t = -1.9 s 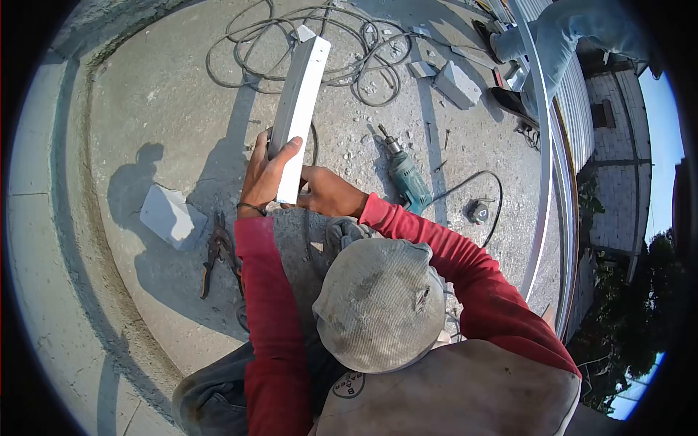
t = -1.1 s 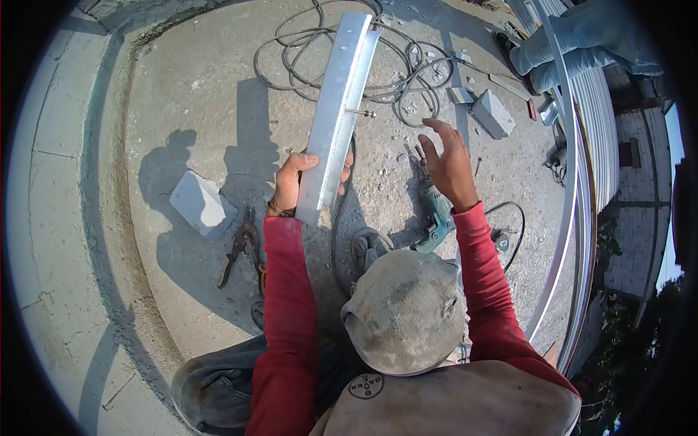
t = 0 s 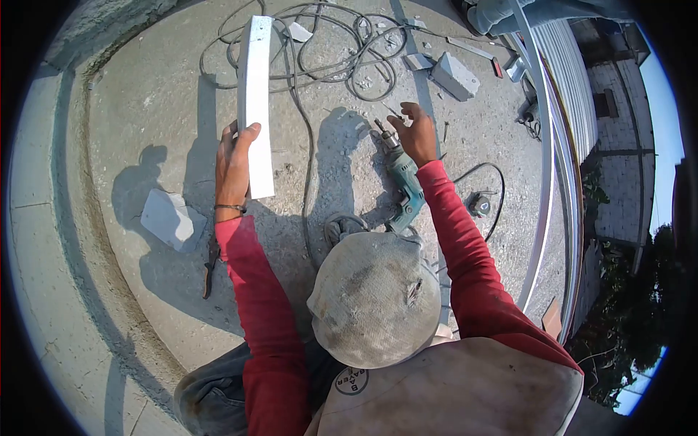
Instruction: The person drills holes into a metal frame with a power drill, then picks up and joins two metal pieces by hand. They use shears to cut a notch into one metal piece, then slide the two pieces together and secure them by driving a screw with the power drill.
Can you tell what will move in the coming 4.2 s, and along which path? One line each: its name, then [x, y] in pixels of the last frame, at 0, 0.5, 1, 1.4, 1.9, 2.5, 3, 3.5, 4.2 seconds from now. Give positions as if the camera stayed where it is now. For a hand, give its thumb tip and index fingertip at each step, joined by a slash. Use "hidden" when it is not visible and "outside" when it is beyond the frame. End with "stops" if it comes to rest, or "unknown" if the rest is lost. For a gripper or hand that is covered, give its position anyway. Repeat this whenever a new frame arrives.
teal corded power drill: [404, 174] [418, 166] [411, 75] hidden hidden hidden hidden hidden hidden
short galvanized metal channel: [256, 106] [225, 109] [186, 107] [175, 120] [176, 116] [176, 116] [176, 116] hidden hidden
left hand: [254, 125]/[250, 123] [215, 115]/[223, 113] [136, 113]/[123, 122] [164, 183]/[159, 182] unknown
right hand: [391, 117]/[403, 108] [425, 192]/[407, 195] [331, 147]/[330, 156] [305, 160]/[315, 163] unknown

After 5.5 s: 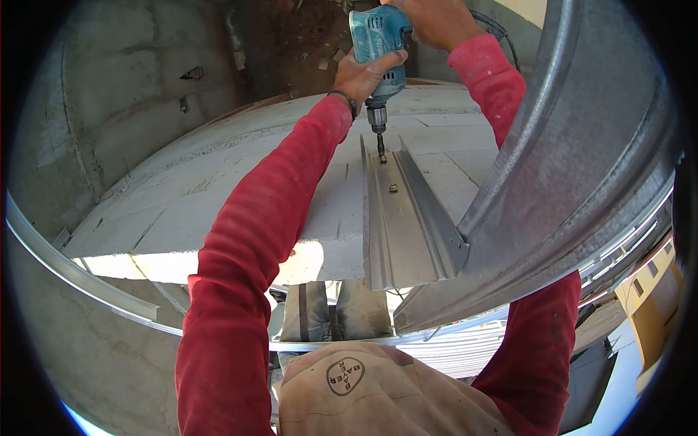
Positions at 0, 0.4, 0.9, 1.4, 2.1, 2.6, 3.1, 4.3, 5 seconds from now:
right hand: [412, 17]/[394, 2] [413, 15]/[399, 2] [423, 10]/outside [421, 12]/outside [418, 19]/[404, 4] [422, 23]/[410, 4] [421, 18]/[410, 5] [424, 11]/[411, 3] [427, 10]/[411, 1]

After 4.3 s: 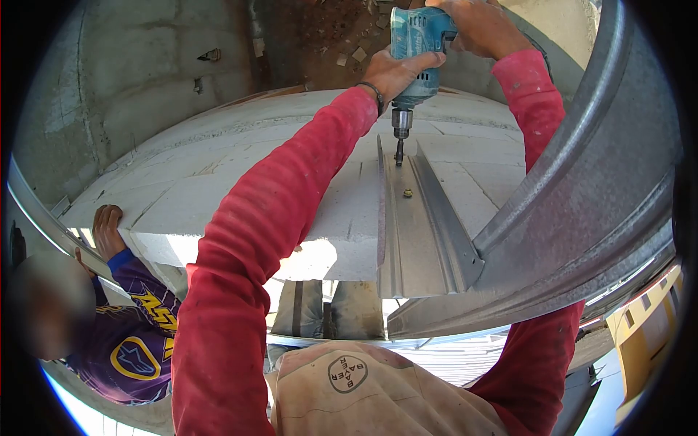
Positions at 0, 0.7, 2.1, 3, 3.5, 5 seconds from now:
teal corded power drill: [416, 53] [416, 51] [420, 47] [425, 38] [421, 30] [456, 63]
left hand: [441, 61]/[424, 58] [442, 59]/[425, 58] [442, 55]/[425, 55] [450, 44]/[431, 48] [443, 34]/[428, 44] [451, 51]/[442, 83]
right hand: [457, 19]/[445, 9] [461, 19]/[445, 7] [461, 15]/[448, 3] [477, 19]/[475, 3] [465, 9]/outside [510, 53]/[499, 11]

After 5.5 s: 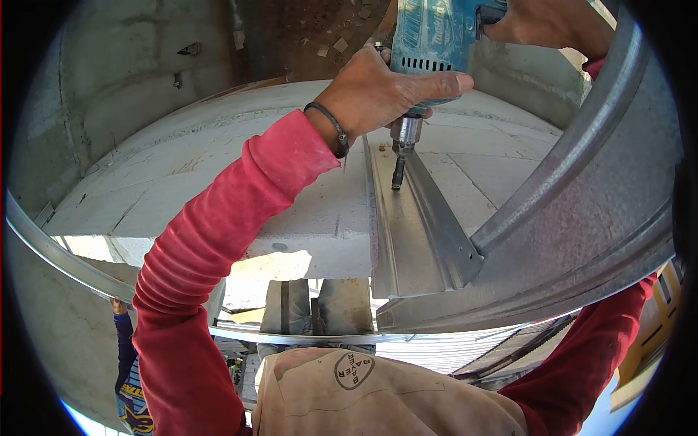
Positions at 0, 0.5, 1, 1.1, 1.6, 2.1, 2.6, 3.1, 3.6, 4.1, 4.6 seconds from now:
teal corded power drill: [431, 49] [421, 49] [418, 41] [418, 37] [421, 34] [419, 27] [484, 20] [582, 125] [625, 230] [597, 261] [581, 311]
short galvanized metal channel: [412, 218] [412, 218] [412, 218] [412, 218] [412, 218] [412, 218] [412, 218] [409, 164] [420, 161] [398, 159] [252, 12]
brass hex-head screw: [378, 47] [372, 51] [370, 45] [369, 43] [372, 39] [369, 35] [309, 67] [353, 98] [382, 117] [353, 120] [138, 23]
left hand: [465, 95]/[434, 87] [455, 90]/[425, 89] [453, 81]/[424, 79] [453, 77]/[424, 77] [455, 68]/[427, 71] [454, 64]/[424, 71] [384, 246]/[343, 95] [393, 185]/[369, 129] [396, 190]/[383, 147] [375, 189]/[384, 158] [259, 30]/[173, 32]
right hand: [491, 32]/outside [479, 18]/outside [475, 10]/outside [478, 9]/outside [483, 9]/outside [483, 10]/outside [519, 38]/[524, 23] [573, 139]/[563, 138] [594, 250]/[582, 232] [560, 271]/[552, 249] [549, 317]/[546, 298]

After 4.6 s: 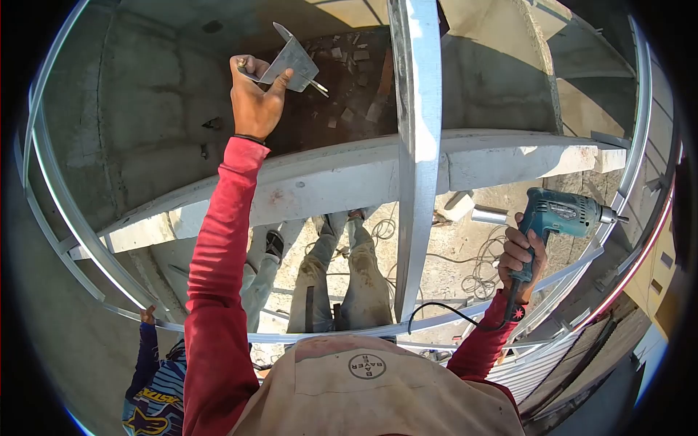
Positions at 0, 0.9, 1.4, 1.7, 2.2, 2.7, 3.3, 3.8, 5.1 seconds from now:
teal corded power drill: [563, 214] outside outside [487, 368] [442, 305] [445, 301] stops
short galvanized metal channel: [286, 65] [258, 389] [474, 409] [499, 342] [458, 287] [460, 278] [462, 240] [463, 247] [460, 242]
left hand: [289, 73]/[256, 70] outside/[106, 392] [518, 407]/[527, 393] [525, 323]/[521, 321] [475, 284]/[468, 285] [473, 288]/[469, 280] [486, 227]/[483, 224] [477, 240]/[478, 235] [466, 243]/[466, 232]
right hand: [534, 231]/[522, 215] outside outside [473, 370]/[468, 372] [434, 302]/[430, 306] [435, 297]/[432, 299] [457, 248]/[461, 247] [465, 286]/[468, 287] [438, 304]/[431, 302]

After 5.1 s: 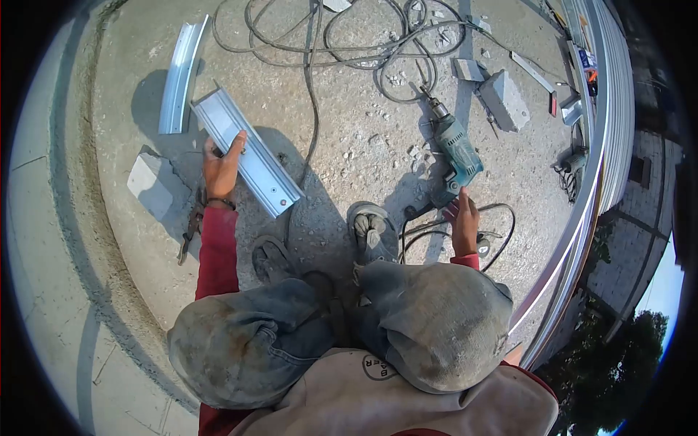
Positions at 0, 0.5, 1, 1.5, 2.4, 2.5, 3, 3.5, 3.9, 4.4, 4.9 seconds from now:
teal corded power drill: [458, 149] [451, 140] [471, 175] [386, 216] [375, 194] [369, 198] [361, 204] [366, 202] [371, 202] [377, 192] [375, 196]
short galvanized metal channel: [246, 153] [262, 145] [300, 141] [298, 142] [305, 134] stops
left hand: [242, 135]/[228, 131] [249, 134]/[227, 135] [301, 136]/[280, 129] [307, 136]/[276, 134] [313, 137]/[274, 135] [312, 136]/[272, 134] [313, 137]/[283, 136] stops
right hand: [464, 189]/[458, 193] [466, 155]/[449, 155] [490, 212]/[489, 189] [427, 239]/[427, 186] [422, 217]/[417, 172] [418, 218]/[410, 171] [411, 223]/[398, 172] [412, 222]/[404, 172] [417, 224]/[410, 174] [419, 214]/[417, 173] [417, 216]/[414, 177]

